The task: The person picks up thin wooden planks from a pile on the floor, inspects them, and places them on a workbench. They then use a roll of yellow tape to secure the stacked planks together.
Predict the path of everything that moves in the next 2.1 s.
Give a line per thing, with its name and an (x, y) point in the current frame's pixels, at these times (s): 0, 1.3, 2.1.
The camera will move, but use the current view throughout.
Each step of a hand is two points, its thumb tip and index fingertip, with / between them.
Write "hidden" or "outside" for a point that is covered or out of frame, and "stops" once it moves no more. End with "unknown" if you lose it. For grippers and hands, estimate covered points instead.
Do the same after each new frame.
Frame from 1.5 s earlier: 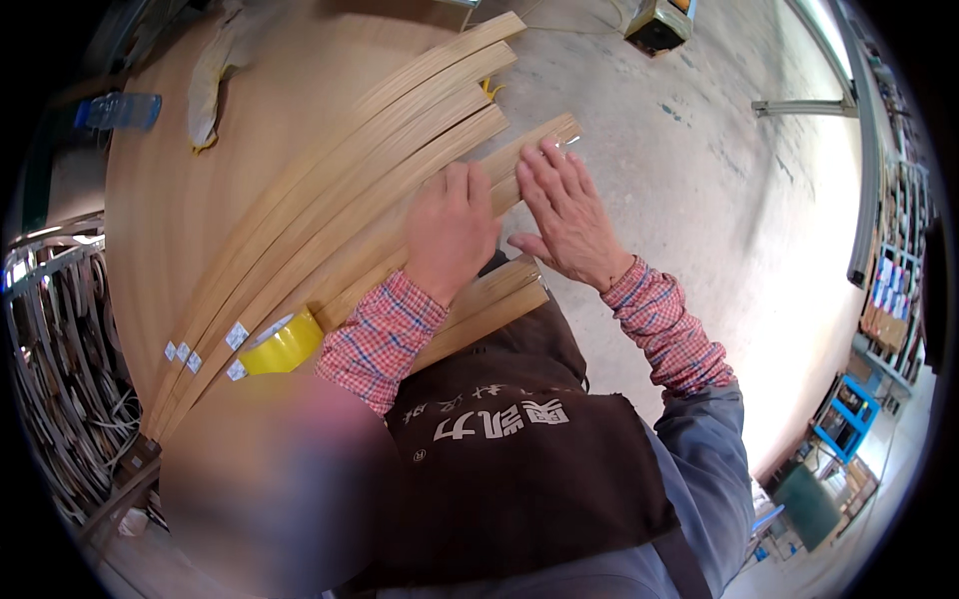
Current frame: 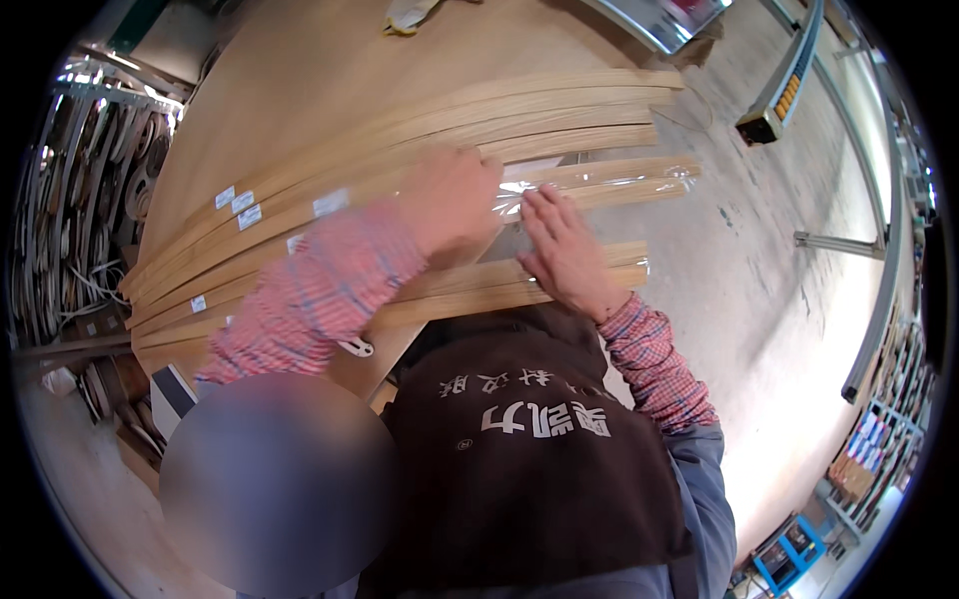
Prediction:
left hand: (485, 208)/(476, 184) (362, 240)/(368, 223) (353, 234)/(380, 209)
right hand: (519, 255)/(523, 204) (408, 279)/(401, 232) (437, 238)/(416, 192)

